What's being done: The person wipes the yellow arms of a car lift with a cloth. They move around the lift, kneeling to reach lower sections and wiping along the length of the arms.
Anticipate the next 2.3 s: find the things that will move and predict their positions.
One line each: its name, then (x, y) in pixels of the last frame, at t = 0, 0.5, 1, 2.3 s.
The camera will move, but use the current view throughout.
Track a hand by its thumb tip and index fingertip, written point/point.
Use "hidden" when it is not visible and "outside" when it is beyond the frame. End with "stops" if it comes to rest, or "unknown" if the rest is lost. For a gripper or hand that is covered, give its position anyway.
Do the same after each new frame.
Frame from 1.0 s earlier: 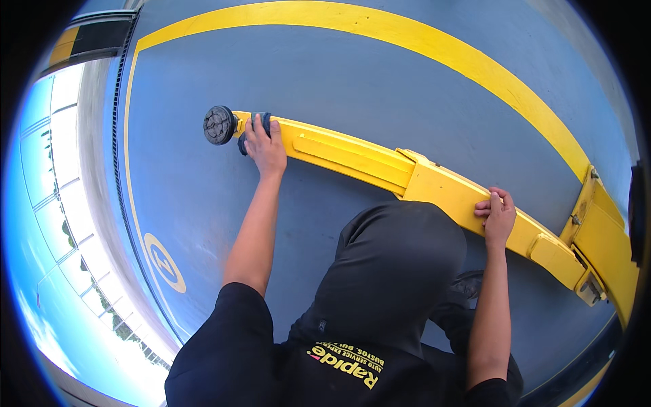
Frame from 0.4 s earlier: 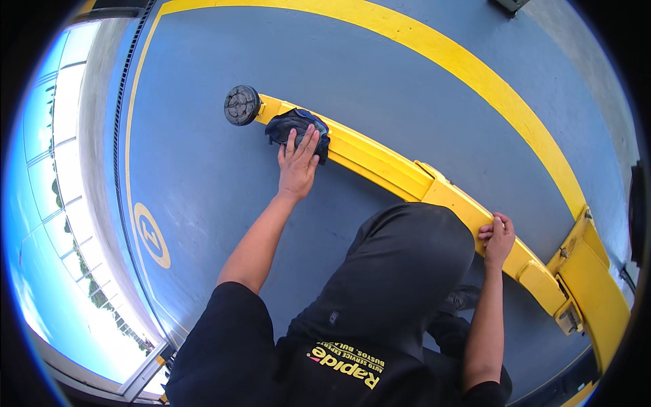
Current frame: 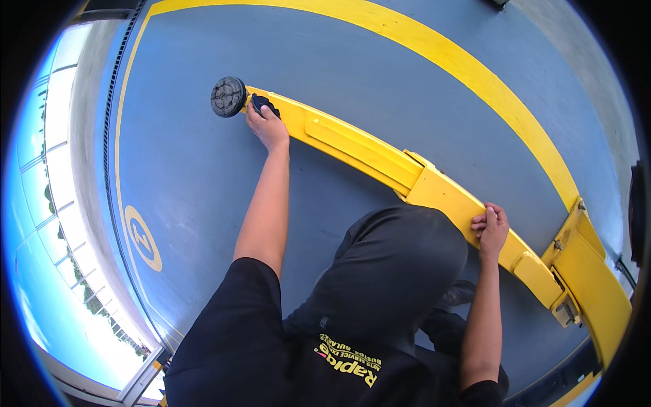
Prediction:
dark blue cleaning cloth: (264, 106) (258, 97) (253, 97) (250, 120)
left hand: (265, 106)/(253, 100) (262, 97)/(263, 87) (261, 88)/(262, 90) (234, 113)/(243, 104)

